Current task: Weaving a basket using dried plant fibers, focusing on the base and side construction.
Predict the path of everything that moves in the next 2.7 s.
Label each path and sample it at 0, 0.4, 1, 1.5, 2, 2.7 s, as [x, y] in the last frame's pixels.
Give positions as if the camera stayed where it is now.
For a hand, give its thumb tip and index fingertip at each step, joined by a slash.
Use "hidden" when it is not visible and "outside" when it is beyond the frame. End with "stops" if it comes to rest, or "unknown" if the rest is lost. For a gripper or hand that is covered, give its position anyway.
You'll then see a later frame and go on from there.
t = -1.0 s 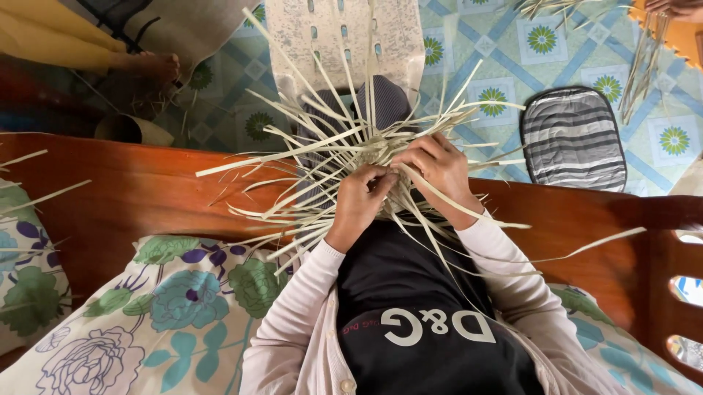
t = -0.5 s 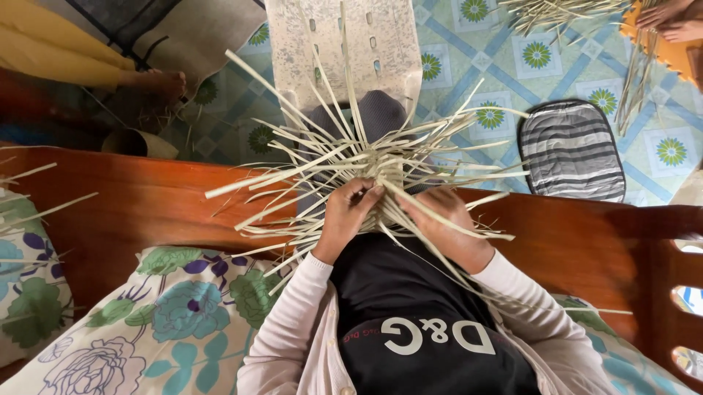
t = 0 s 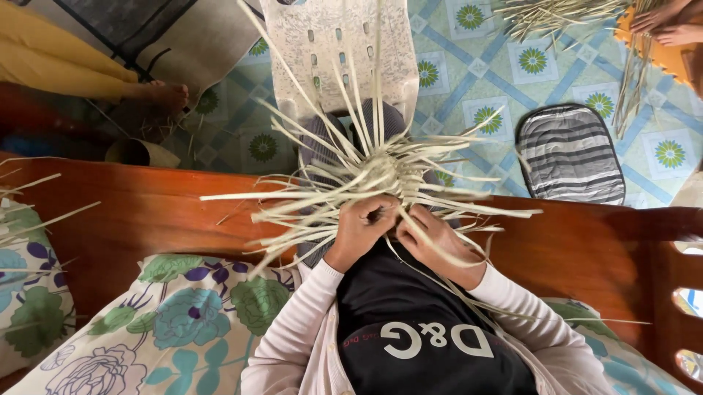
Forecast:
partly woven palm fiber basket: [387, 179] [384, 182] [372, 185] [364, 188] [374, 172] [376, 165]
left hand: [395, 211]/[395, 199] [395, 215]/[390, 203] [368, 219]/[367, 211] [368, 229]/[368, 224] [374, 188]/[376, 191] [374, 192]/[371, 190]
right hand: [395, 231]/[401, 228] [389, 232]/[399, 234] [364, 243]/[372, 236] [363, 260]/[361, 247] [377, 233]/[379, 226] [387, 216]/[384, 212]

